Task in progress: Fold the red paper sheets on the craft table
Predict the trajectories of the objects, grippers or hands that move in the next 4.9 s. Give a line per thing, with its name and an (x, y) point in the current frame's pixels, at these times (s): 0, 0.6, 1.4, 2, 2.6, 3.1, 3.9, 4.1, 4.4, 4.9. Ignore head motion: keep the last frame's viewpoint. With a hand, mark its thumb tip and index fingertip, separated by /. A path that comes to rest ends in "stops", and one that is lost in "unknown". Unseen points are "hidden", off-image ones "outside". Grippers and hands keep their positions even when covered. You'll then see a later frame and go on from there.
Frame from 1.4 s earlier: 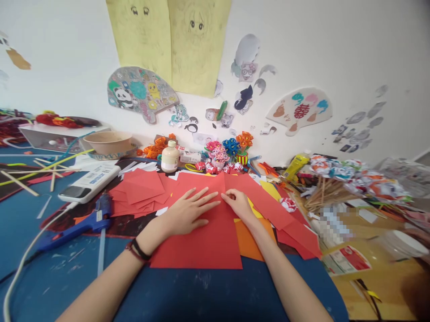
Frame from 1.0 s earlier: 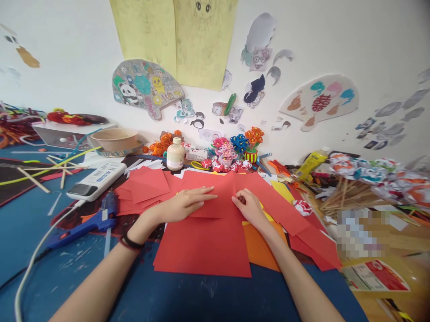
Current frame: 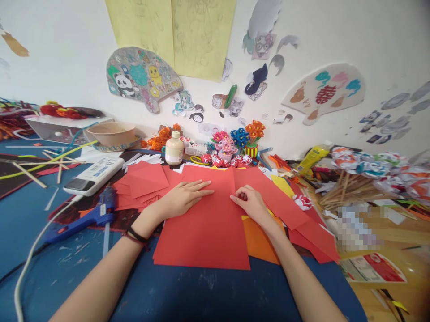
left hand: (201, 197)/(215, 192) (201, 197)/(214, 193) (201, 197)/(214, 194) (198, 202)/(209, 191) (184, 210)/(190, 188) (175, 210)/(182, 185) (193, 199)/(201, 192) (204, 209)/(213, 206) (203, 209)/(214, 202) (203, 209)/(215, 201)

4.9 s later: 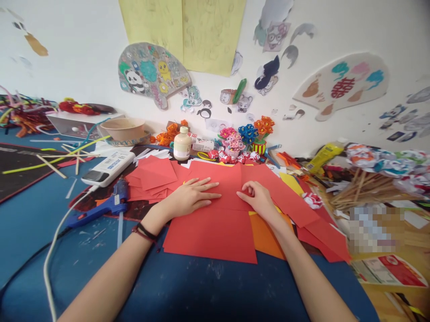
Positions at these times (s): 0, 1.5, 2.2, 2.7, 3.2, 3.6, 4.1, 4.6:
red paper sheet: (227, 186) (227, 185) (222, 187) (220, 188) (218, 189) (222, 188) stops
left hand: (211, 203)/(222, 196) (212, 204)/(224, 198) (208, 214)/(215, 198) (183, 224)/(187, 204) (177, 229)/(173, 213) (211, 216)/(210, 200) (200, 214)/(190, 199) (202, 203)/(202, 189)
right hand: (239, 192)/(244, 192) (239, 192)/(244, 192) (237, 194)/(234, 200) (231, 198)/(231, 201) (230, 199)/(231, 202) (230, 199)/(231, 202) (229, 200)/(226, 194) (229, 200)/(226, 196)

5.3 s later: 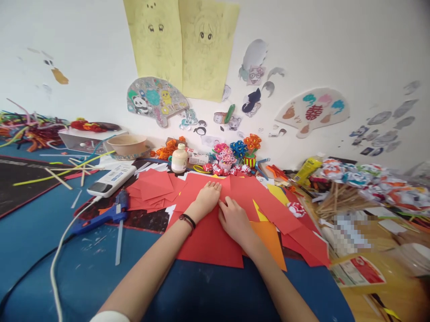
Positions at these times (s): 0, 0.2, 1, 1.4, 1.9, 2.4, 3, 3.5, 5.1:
left hand: (218, 193)/(222, 187) (221, 189)/(225, 183) (224, 184)/(230, 180) (223, 185)/(228, 180) (197, 204)/(205, 195) (186, 216)/(194, 203) (174, 229)/(182, 214) (220, 219)/(220, 206) (204, 181)/(205, 187)
right hand: (222, 210)/(219, 207) (222, 210)/(220, 208) (222, 210)/(220, 208) (222, 208)/(221, 208) (225, 206)/(223, 202) (216, 199)/(210, 189) (219, 182)/(221, 180) (235, 182)/(232, 174) (266, 177)/(252, 174)

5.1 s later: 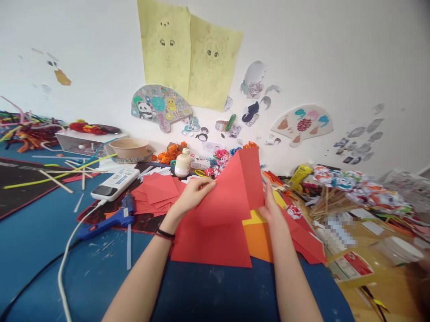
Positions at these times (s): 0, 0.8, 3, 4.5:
red paper sheet: (228, 192) (244, 153) (215, 209) (222, 213)
left hand: (215, 183)/(215, 190) (213, 180)/(211, 168) unknown
right hand: (269, 180)/(255, 178) (247, 181)/(244, 186) (243, 221)/(233, 217) (245, 208)/(249, 217)

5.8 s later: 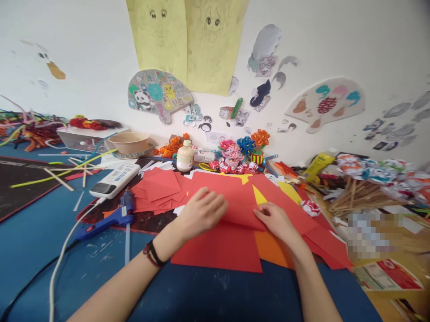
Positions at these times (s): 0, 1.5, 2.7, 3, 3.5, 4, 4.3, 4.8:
left hand: (218, 206)/(225, 203) (233, 231)/(249, 221) (234, 233)/(249, 227) (235, 232)/(249, 226) (233, 230)/(253, 227) stops
right hand: (255, 209)/(264, 218) (249, 216)/(245, 201) (255, 224)/(248, 202) (260, 223)/(250, 203) (257, 229)/(250, 203) (257, 229)/(250, 203) (256, 229)/(249, 202) (255, 228)/(258, 196)

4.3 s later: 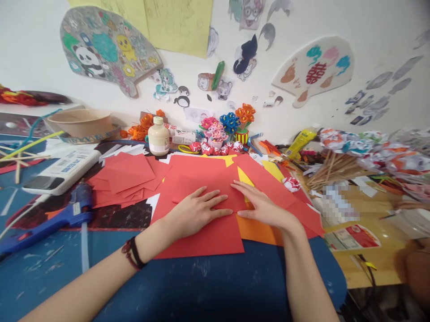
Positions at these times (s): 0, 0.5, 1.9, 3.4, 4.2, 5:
left hand: (214, 215)/(234, 210) (213, 215)/(233, 211) (183, 190)/(186, 175) (179, 187)/(188, 179) (202, 206)/(205, 182) (190, 202)/(196, 180)
right hand: (237, 212)/(232, 184) (237, 210)/(240, 178) (226, 215)/(200, 200) (194, 214)/(177, 203) (208, 207)/(205, 184) (211, 203)/(207, 182)

